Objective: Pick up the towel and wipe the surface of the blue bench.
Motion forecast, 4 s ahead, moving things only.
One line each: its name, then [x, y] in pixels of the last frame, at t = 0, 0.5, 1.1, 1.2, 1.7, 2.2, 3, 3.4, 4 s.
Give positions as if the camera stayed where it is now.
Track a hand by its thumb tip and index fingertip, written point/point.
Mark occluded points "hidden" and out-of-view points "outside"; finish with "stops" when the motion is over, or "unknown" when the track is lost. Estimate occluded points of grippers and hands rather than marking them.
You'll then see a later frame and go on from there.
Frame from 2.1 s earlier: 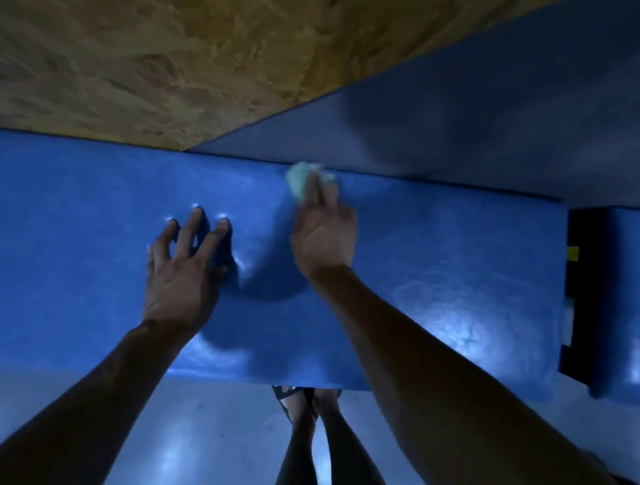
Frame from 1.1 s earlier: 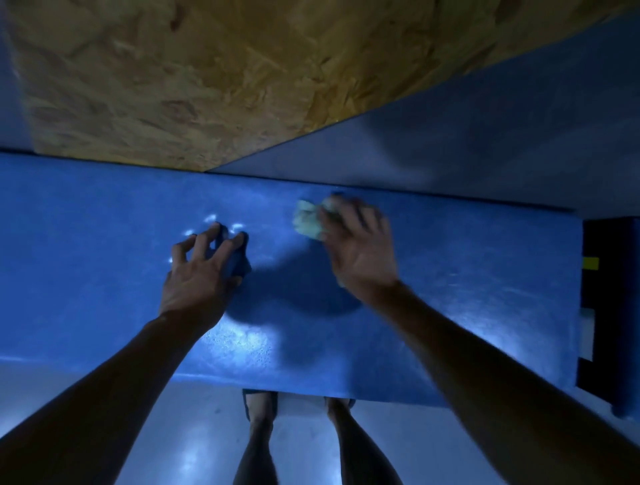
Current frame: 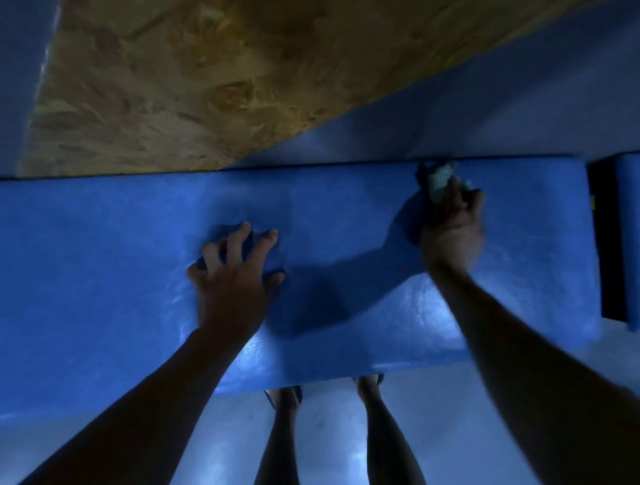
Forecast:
small light green towel: [443, 181] [405, 220] [430, 264] [453, 264] [451, 292] [353, 353] [439, 310] [382, 312] [410, 305]
left hand: [279, 277]/[268, 236] [280, 274]/[270, 234] [283, 274]/[272, 236] [282, 273]/[273, 236] [282, 274]/[272, 238] [275, 291]/[279, 250] [226, 373]/[231, 332] [180, 368]/[185, 329] [126, 361]/[139, 322]
right hand: [440, 212]/[451, 180] [416, 248]/[421, 211] [439, 294]/[447, 256] [452, 298]/[471, 261] [465, 324]/[473, 287] [381, 378]/[367, 339] [458, 336]/[453, 303] [372, 353]/[392, 314] [404, 347]/[427, 303]

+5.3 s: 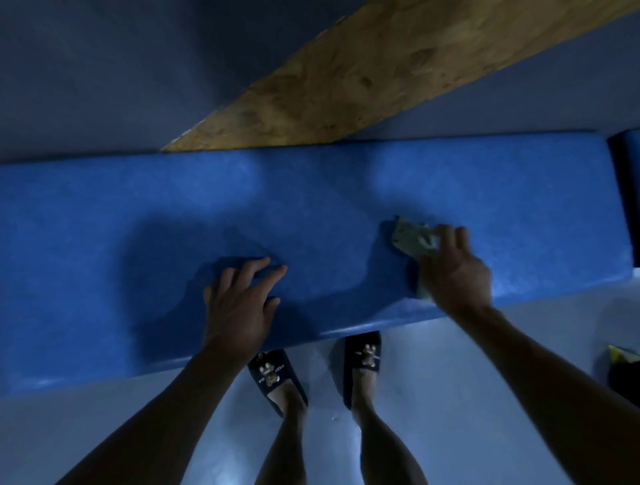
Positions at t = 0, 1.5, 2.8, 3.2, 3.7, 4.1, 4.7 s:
small light green towel: [415, 240] [445, 158] [407, 151] [286, 162] [360, 151] [249, 164] [192, 170]
left hand: [275, 302]/[280, 269] [270, 282]/[251, 210] [272, 278]/[249, 206] [271, 276]/[249, 205] [271, 278]/[249, 205] [189, 260]/[168, 194] [185, 260]/[159, 198]
right hand: [430, 257]/[438, 237] [447, 164]/[452, 153] [412, 164]/[411, 145] [297, 185]/[287, 159] [356, 166]/[361, 149] [267, 187]/[252, 159] [188, 205]/[190, 165]

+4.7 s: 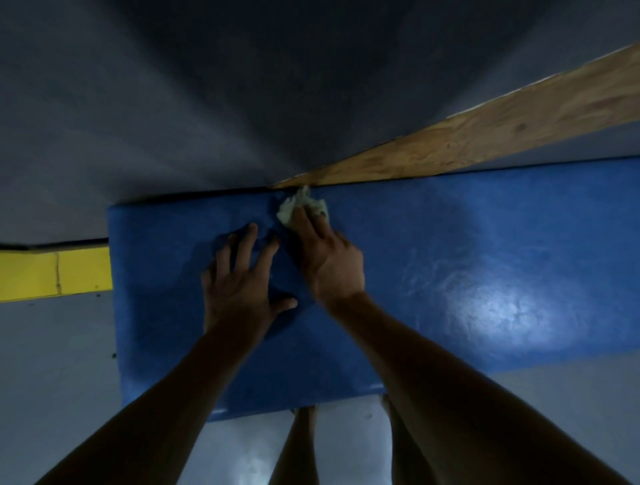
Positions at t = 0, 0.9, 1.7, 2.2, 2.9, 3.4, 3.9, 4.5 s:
small light green towel: [301, 209] [433, 222] [471, 252] [466, 285] [469, 328] [367, 377] [493, 340] [451, 326]
left hand: [295, 303]/[270, 239] [297, 296]/[273, 234] [297, 298]/[275, 237] [302, 330]/[289, 275] [297, 356]/[290, 314] [297, 352]/[289, 311] [302, 353]/[294, 311] [192, 374]/[193, 333]
right hand: [296, 245]/[299, 205] [443, 255]/[441, 214] [469, 286]/[483, 244] [481, 320]/[471, 278] [485, 357]/[475, 324] [387, 404]/[369, 368] [473, 374]/[495, 333] [444, 364]/[461, 318]

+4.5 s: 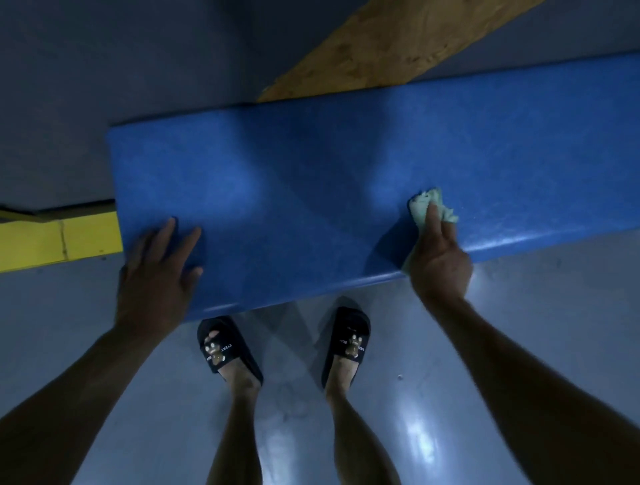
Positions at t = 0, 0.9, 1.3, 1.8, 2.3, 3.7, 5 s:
small light green towel: [429, 210] [256, 236] [382, 189] [230, 228] [215, 191] [278, 106] [142, 130]
left hand: [194, 271]/[192, 230] [197, 274]/[187, 230] [181, 264]/[173, 214] [176, 247]/[162, 186] [180, 243]/[167, 183] [181, 246]/[169, 189] [182, 253]/[163, 193]
right hand: [425, 246]/[437, 201] [260, 277]/[258, 231] [384, 228]/[390, 179] [265, 248]/[236, 217] [224, 223]/[214, 185] [289, 116]/[276, 95] [149, 156]/[140, 123]

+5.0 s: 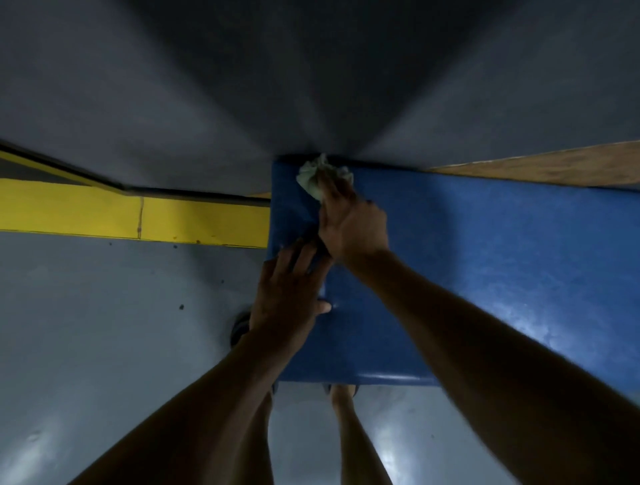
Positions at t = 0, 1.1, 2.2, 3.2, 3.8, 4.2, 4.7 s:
small light green towel: [322, 178] [349, 172] [437, 238] [342, 336] [318, 327] [303, 301] [254, 256]
left hand: [330, 315]/[328, 249] [280, 294]/[280, 241] [282, 296]/[282, 248] [269, 305]/[278, 263] [244, 359]/[251, 321] [217, 372]/[226, 340] [199, 366]/[210, 339]
right hand: [322, 206]/[320, 168] [356, 194]/[359, 158] [437, 263]/[456, 226] [370, 372]/[353, 333] [322, 362]/[318, 318] [317, 334]/[308, 298] [271, 278]/[249, 252]

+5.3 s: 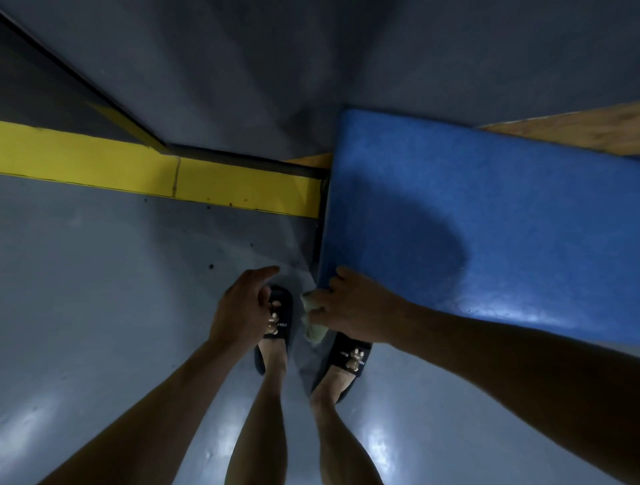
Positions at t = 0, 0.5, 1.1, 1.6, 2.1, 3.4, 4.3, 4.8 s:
small light green towel: [314, 318] [306, 302] [325, 197] [405, 118] [321, 164] [467, 286] [570, 266] outside
left hand: [261, 284]/[274, 263] [271, 254]/[286, 236] [288, 213]/[307, 207] [284, 210]/[302, 199] [280, 220]/[294, 210] [408, 267]/[422, 265] [463, 278]/[479, 277] outside
right hand: [338, 325]/[319, 319] [341, 316]/[316, 304] [350, 213]/[328, 193] [403, 134]/[409, 114] [344, 171]/[325, 161] [480, 314]/[474, 283] [578, 293]/[573, 262] outside

